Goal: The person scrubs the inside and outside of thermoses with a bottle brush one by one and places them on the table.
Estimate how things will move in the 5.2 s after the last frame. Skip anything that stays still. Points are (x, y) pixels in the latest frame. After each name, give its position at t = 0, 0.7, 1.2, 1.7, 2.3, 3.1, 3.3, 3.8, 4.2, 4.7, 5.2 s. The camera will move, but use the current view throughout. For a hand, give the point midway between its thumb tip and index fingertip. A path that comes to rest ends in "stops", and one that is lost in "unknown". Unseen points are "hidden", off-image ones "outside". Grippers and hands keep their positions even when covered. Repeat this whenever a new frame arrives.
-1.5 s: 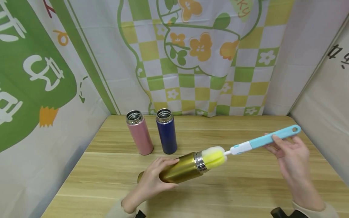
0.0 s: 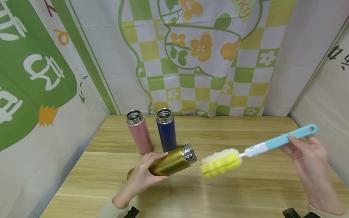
gold thermos: (164, 165) (166, 165) (171, 170) (171, 169) (168, 163) (173, 166) (175, 166) (183, 165) (186, 165) (186, 157) (185, 154)
bottle brush with yellow sponge and blue handle: (258, 149) (250, 143) (246, 132) (245, 133) (247, 143) (247, 143) (246, 140) (240, 125) (236, 114) (227, 128) (218, 152)
left hand: (163, 165) (165, 165) (170, 170) (171, 168) (167, 162) (168, 157) (170, 156) (173, 150) (176, 149) (173, 142) (171, 139)
right hand: (283, 135) (272, 130) (270, 123) (271, 124) (273, 129) (269, 125) (266, 121) (262, 103) (257, 94) (243, 102) (229, 118)

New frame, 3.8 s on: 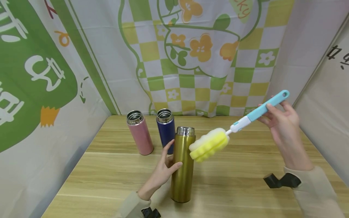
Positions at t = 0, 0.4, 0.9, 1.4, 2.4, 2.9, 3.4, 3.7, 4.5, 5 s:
gold thermos: (183, 165) (187, 165) (187, 157) (185, 153) (185, 165) (181, 165) (183, 163) (182, 164) (185, 162) (184, 158)
bottle brush with yellow sponge and blue handle: (240, 124) (235, 114) (226, 128) (218, 151) (231, 121) (240, 117) (243, 119) (242, 120) (230, 128) (222, 153)
left hand: (173, 150) (176, 149) (173, 142) (171, 139) (174, 148) (173, 148) (169, 146) (171, 148) (171, 145) (170, 143)
right hand: (261, 102) (256, 94) (242, 101) (229, 117) (251, 102) (263, 103) (267, 105) (265, 104) (250, 108) (237, 123)

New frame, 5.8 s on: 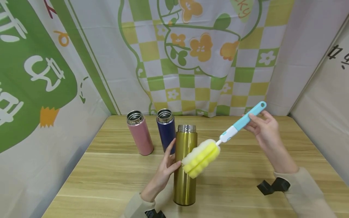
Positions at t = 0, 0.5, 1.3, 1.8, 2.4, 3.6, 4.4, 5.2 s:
gold thermos: (185, 165) (184, 169) (184, 168) (185, 167) (187, 165) (185, 157) (186, 165) (184, 168)
bottle brush with yellow sponge and blue handle: (225, 137) (229, 124) (246, 122) (246, 122) (241, 115) (224, 157) (230, 128) (234, 116)
right hand: (243, 113) (250, 105) (270, 105) (270, 104) (263, 96) (236, 125) (247, 106) (256, 99)

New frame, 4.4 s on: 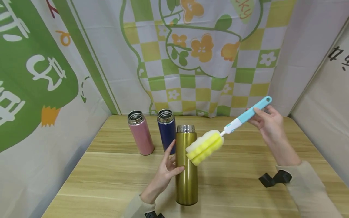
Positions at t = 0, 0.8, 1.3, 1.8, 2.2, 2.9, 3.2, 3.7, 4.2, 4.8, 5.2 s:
gold thermos: (187, 165) (185, 168) (180, 162) (182, 160) (181, 161) (184, 160) (184, 159) (183, 156) (184, 157) (185, 162) (184, 162)
bottle brush with yellow sponge and blue handle: (230, 128) (234, 116) (248, 117) (248, 120) (247, 118) (241, 119) (237, 128) (230, 147) (227, 153) (234, 130) (237, 123)
left hand: (175, 152) (177, 153) (172, 149) (169, 146) (173, 149) (173, 150) (171, 148) (171, 147) (173, 148) (174, 151) (173, 152)
right hand: (248, 107) (257, 100) (271, 104) (270, 106) (269, 104) (264, 103) (258, 110) (246, 121) (240, 122) (252, 108) (259, 105)

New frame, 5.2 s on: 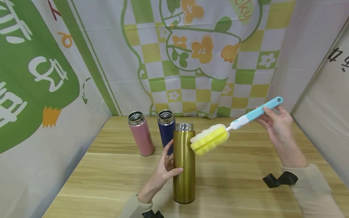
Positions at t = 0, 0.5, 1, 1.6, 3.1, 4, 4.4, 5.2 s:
gold thermos: (184, 163) (182, 162) (176, 151) (167, 141) (163, 137) (168, 139) (169, 139) (179, 136)
bottle brush with yellow sponge and blue handle: (237, 124) (243, 118) (248, 129) (243, 142) (229, 152) (220, 151) (217, 157) (249, 157)
left hand: (173, 152) (171, 151) (164, 143) (155, 136) (152, 136) (156, 137) (157, 137) (170, 137)
right hand: (258, 106) (267, 105) (272, 114) (262, 123) (249, 134) (239, 133) (235, 137) (269, 143)

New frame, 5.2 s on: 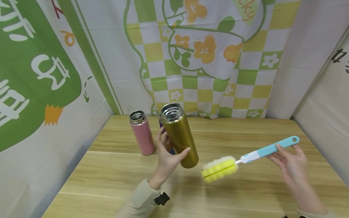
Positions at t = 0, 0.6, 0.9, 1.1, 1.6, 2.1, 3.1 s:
gold thermos: (181, 136) (195, 132) (197, 130) (199, 131) (199, 132) (199, 135) (199, 135)
bottle brush with yellow sponge and blue handle: (250, 157) (259, 168) (257, 168) (256, 168) (254, 167) (252, 165) hidden
left hand: (172, 137) (188, 130) (191, 128) (193, 128) (193, 130) (192, 133) unknown
right hand: (272, 144) (280, 153) (277, 153) (277, 153) (275, 152) (271, 150) unknown

